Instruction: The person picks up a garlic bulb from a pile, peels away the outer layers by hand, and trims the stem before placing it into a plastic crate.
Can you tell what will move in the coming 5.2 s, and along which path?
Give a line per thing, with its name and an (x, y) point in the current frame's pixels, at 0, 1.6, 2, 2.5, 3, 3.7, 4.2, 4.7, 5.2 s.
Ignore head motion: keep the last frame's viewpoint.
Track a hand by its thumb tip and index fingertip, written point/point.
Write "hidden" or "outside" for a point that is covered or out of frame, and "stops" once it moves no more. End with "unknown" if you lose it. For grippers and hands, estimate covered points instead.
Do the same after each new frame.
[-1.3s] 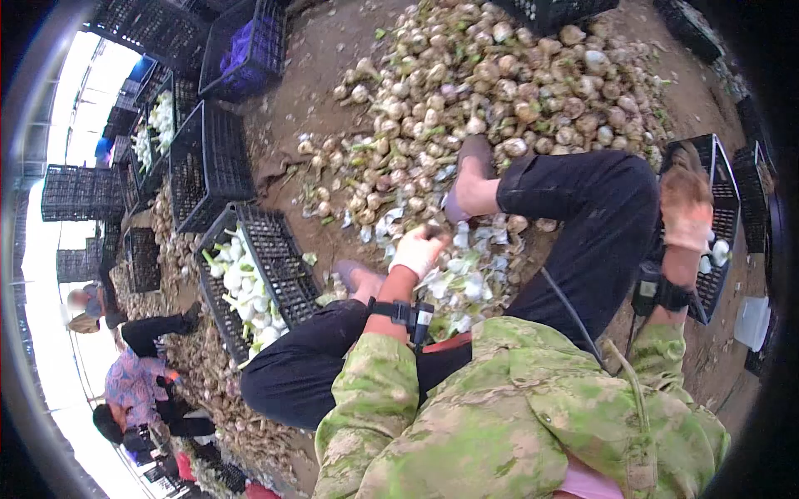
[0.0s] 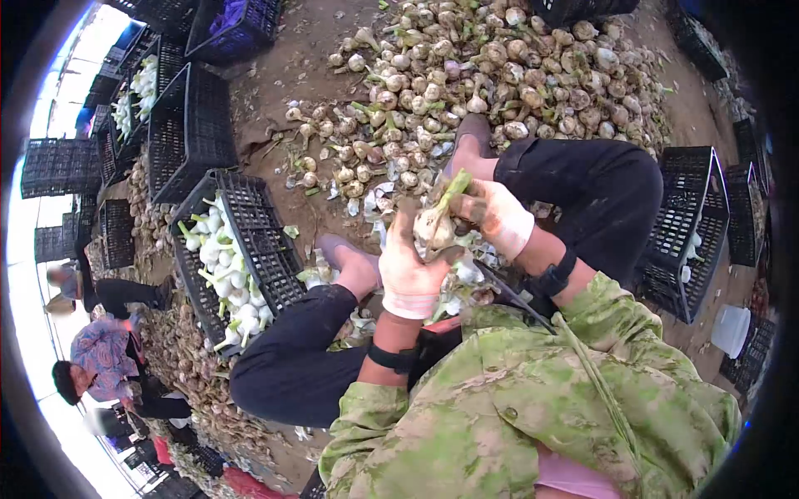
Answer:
garlic bulb with green stem: (434, 226) (376, 264) (434, 228) (418, 231) (445, 211) (439, 242) (462, 255) (383, 256) hidden
left hand: (461, 249)/(414, 198) (333, 268)/(377, 226) (412, 250)/(409, 230) (401, 233)/(404, 233) (409, 270)/(384, 239) (430, 273)/(397, 246) (387, 249)/(387, 245) (400, 267)/(373, 232) (321, 163)/(319, 165)
right hand: (448, 205)/(441, 197) (454, 242)/(443, 213) (444, 246)/(433, 210) (450, 249)/(434, 214) (461, 221)/(444, 216) (464, 264)/(435, 251) (500, 269)/(451, 274) (431, 255)/(421, 254) (429, 190)/(418, 188)

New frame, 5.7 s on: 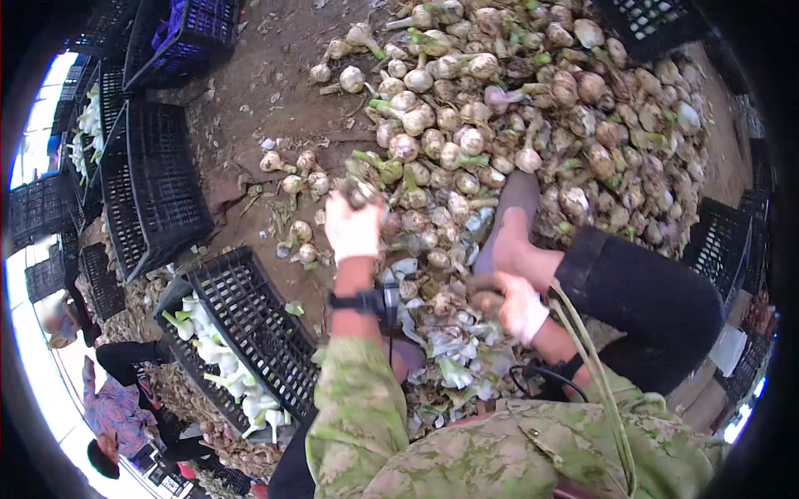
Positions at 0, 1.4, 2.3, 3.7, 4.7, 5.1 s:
garlic bulb with short stem: (360, 193) (476, 468) (434, 489) (555, 460) (578, 456) hidden
left hand: (378, 199)/(355, 190) (463, 494)/(480, 498) (384, 498)/(413, 481) (436, 477)/(417, 461) (572, 465)/(577, 470) (498, 368)/(496, 361)
right hand: (482, 291)/(474, 280) (487, 443)/(473, 434) (489, 380)/(479, 352) (571, 466)/(542, 458) (589, 450)/(574, 439) (713, 424)/(725, 383)

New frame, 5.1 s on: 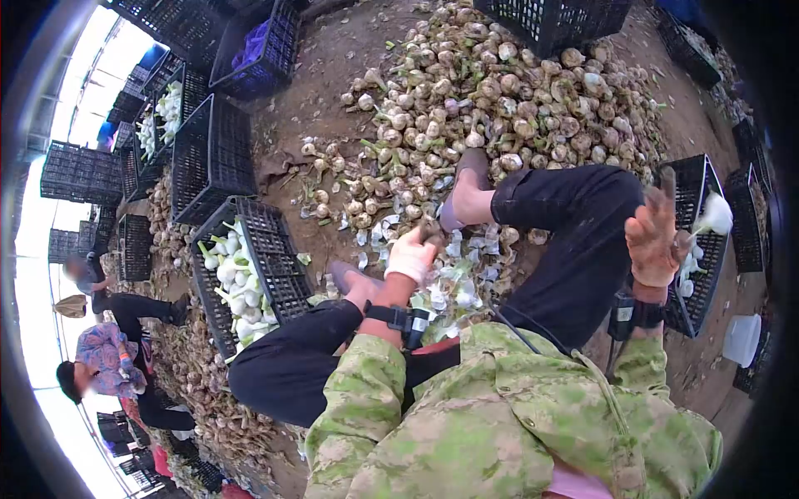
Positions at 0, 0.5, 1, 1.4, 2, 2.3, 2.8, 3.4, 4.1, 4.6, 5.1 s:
garlic bulb with green stem: hidden hidden (377, 169) (373, 228) (388, 256) (379, 259) (421, 242) (436, 249) (723, 224) hidden hidden
left hand: (440, 245)/(439, 243) (420, 252)/(413, 239) (376, 226)/(348, 213) (385, 243)/(348, 219) (380, 264)/(373, 244) (344, 259)/(369, 234) (409, 269)/(388, 244) (398, 257)/(395, 249) (448, 279)/(440, 263) (420, 266)/(411, 254) (382, 236)/(345, 218)
right hand: (672, 230)/(646, 182) (400, 139)/(394, 132) (387, 152)/(384, 148) (376, 208)/(379, 199) (412, 250)/(404, 235) (444, 198)/(432, 202) (423, 258)/(413, 224) (444, 268)/(430, 245) (700, 186)/(693, 177) (415, 167)/(415, 162) (389, 183)/(384, 177)

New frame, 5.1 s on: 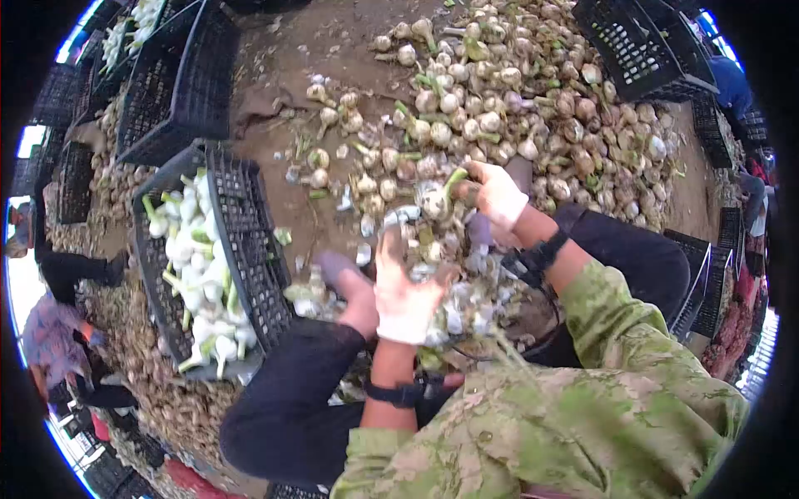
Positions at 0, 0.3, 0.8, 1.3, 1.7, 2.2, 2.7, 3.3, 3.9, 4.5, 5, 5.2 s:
small garlic bulb with green stem: (436, 203) (493, 305) (502, 364) (528, 358) (501, 357) (497, 334) (537, 328) (547, 349) (669, 292) hidden hidden hidden
left hand: (447, 267)/(396, 227) (501, 326)/(478, 280) (504, 377)/(503, 348) (535, 373)/(545, 356) (522, 368)/(507, 338) (503, 321)/(485, 293) (535, 358)/(536, 328) (515, 346)/(517, 342) (479, 321)/(478, 301) (493, 308)/(477, 288) (448, 278)/(428, 257) (457, 269)/(403, 229)
right hand: (457, 188)/(450, 175) (503, 288)/(501, 275) (524, 355)/(506, 345) (555, 346)/(527, 336) (508, 352)/(503, 335) (520, 346)/(514, 336) (541, 350)/(530, 314) (555, 375)/(540, 332) (665, 311)/(658, 293) (535, 174)/(530, 163) (438, 127)/(436, 119) (458, 189)/(451, 182)

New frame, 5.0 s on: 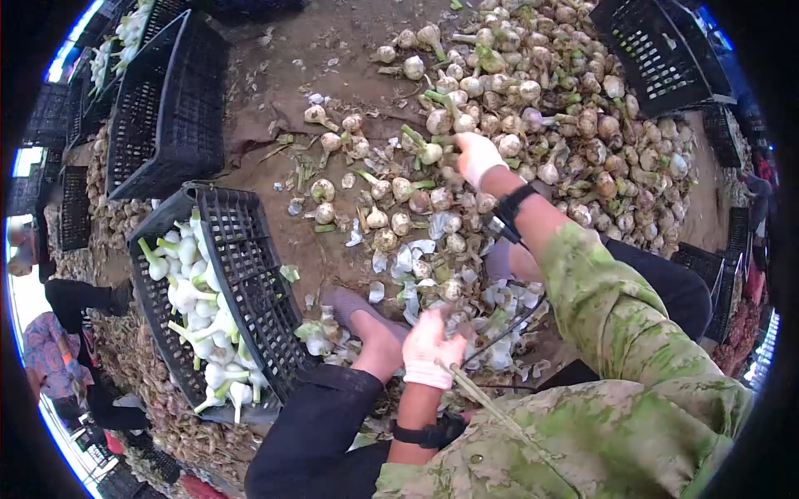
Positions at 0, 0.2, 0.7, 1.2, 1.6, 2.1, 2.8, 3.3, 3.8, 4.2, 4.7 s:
large garlic bulb with green stem: hidden (461, 279) (519, 419) (498, 432) (489, 399) (544, 410) (548, 404) (590, 385) (731, 355) hidden hidden
left hand: (468, 330)/(447, 307) (481, 337)/(424, 299) (521, 424)/(518, 425) (479, 438)/(496, 405) (499, 404)/(497, 381) (549, 472)/(542, 448) (496, 406)/(500, 404) (465, 415)/(466, 396) (542, 375)/(545, 359) (512, 354)/(504, 336) (451, 317)/(441, 302)
right hand: (454, 155)/(451, 146) (483, 249)/(476, 238) (538, 406)/(521, 384) (521, 423)/(517, 412) (519, 388)/(516, 375) (538, 440)/(533, 393) (567, 437)/(543, 388) (596, 400)/(576, 380) (721, 343)/(723, 333) (629, 228)/(614, 212) (441, 122)/(437, 119)

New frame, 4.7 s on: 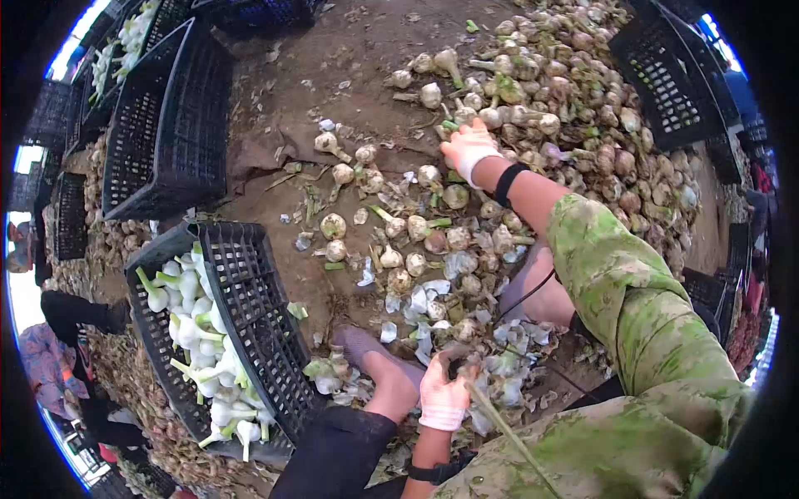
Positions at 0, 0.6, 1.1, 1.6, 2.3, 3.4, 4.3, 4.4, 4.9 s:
large garlic bulb with thick stem: hidden (489, 402) (553, 437) (592, 438) (578, 437) (578, 438) (564, 447) (571, 452) (613, 438)
left hand: (471, 365)/(460, 351) (510, 408)/(473, 381) (550, 438)/(554, 435) (593, 442)/(605, 429) (586, 458)/(581, 423) (550, 452)/(554, 446) (540, 453)/(542, 450) (541, 475)/(546, 468) (572, 481)/(580, 472)
right hand: (462, 158)/(457, 155) (520, 409)/(525, 372) (564, 424)/(563, 405) (609, 421)/(601, 403) (597, 416)/(595, 400) (580, 450)/(583, 420) (585, 462)/(563, 429) (578, 456)/(561, 428) (635, 449)/(596, 432)

